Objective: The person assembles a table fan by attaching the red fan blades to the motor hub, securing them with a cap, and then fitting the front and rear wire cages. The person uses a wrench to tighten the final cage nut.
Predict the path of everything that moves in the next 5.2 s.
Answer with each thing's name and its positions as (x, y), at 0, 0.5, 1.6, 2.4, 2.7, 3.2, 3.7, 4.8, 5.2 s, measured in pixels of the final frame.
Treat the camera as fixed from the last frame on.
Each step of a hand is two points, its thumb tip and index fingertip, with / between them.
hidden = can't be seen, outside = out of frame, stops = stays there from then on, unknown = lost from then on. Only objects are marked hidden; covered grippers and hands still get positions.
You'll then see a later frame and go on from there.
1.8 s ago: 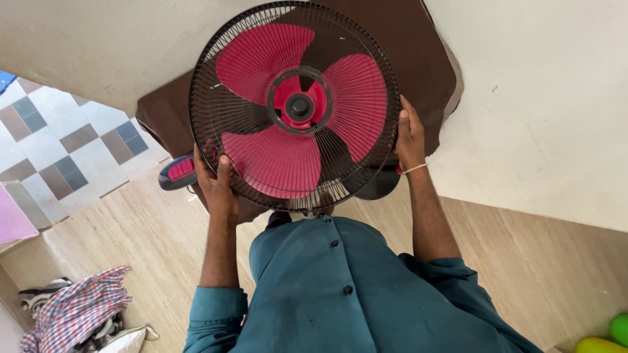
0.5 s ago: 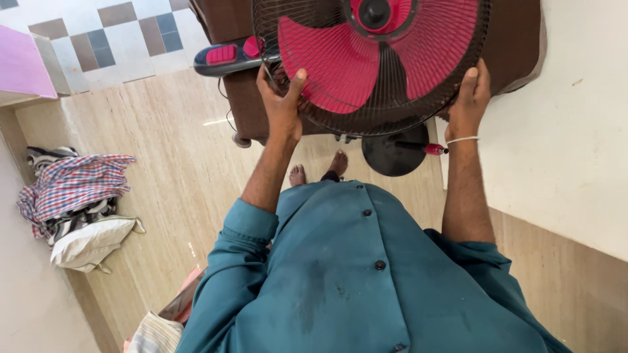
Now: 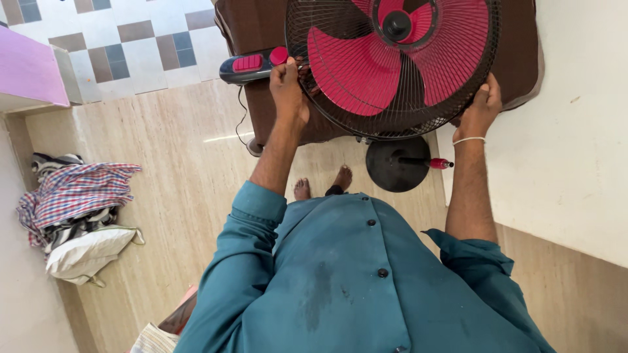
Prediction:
black wire fan cage: (394, 31) (399, 25) (382, 59) (376, 49) (374, 44) (365, 39) (372, 31) (382, 82) (382, 82)
thin metal screwdriver: hidden hidden hidden hidden hidden (297, 2) (297, 2) (297, 2) (267, 8)
left hand: (290, 60)/(293, 64) (295, 55)/(294, 54) (303, 62)/(294, 40) (313, 64)/(309, 45) (308, 65)/(303, 47) (278, 71)/(274, 54) (266, 72)/(264, 59) (258, 7)/outside (297, 12)/(302, 2)
right hand: (487, 84)/(484, 69) (486, 85)/(478, 69) (451, 113)/(459, 96) (464, 116)/(455, 106) (453, 129)/(447, 124) (467, 106)/(470, 100) (464, 91)/(474, 79) (460, 140)/(485, 136) (459, 170)/(477, 168)

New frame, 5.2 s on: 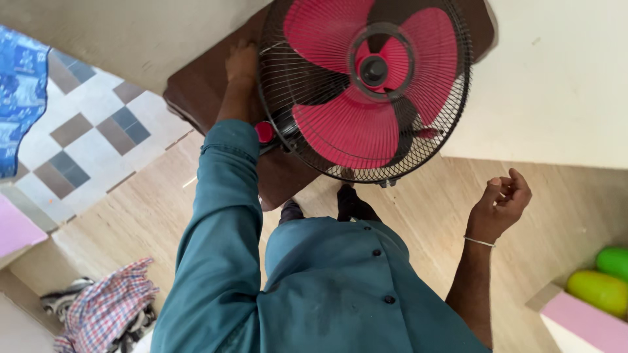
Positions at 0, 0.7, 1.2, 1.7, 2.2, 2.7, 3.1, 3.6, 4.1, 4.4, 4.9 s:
thin metal screwdriver: (233, 86) (184, 149) (359, 269) (365, 262) (359, 248) (355, 231) (365, 210) (362, 204) (361, 205) (357, 203) (356, 202)
left hand: (253, 62)/(252, 49) (191, 174)/(191, 177) (337, 295)/(337, 287) (348, 286)/(348, 277) (364, 261)/(364, 248) (373, 233)/(373, 225) (384, 212)/(379, 204) (382, 203)/(375, 196) (381, 203)/(373, 196) (378, 202)/(371, 195) (377, 200)/(372, 194)
right hand: (496, 181)/(511, 172) (497, 175)/(507, 167) (410, 247)/(398, 230) (394, 249)/(389, 241) (386, 238)/(379, 234) (446, 212)/(441, 207) (463, 178)/(455, 170) (452, 168)/(440, 169) (436, 180)/(435, 176) (419, 187)/(414, 191) (407, 191)/(399, 194)

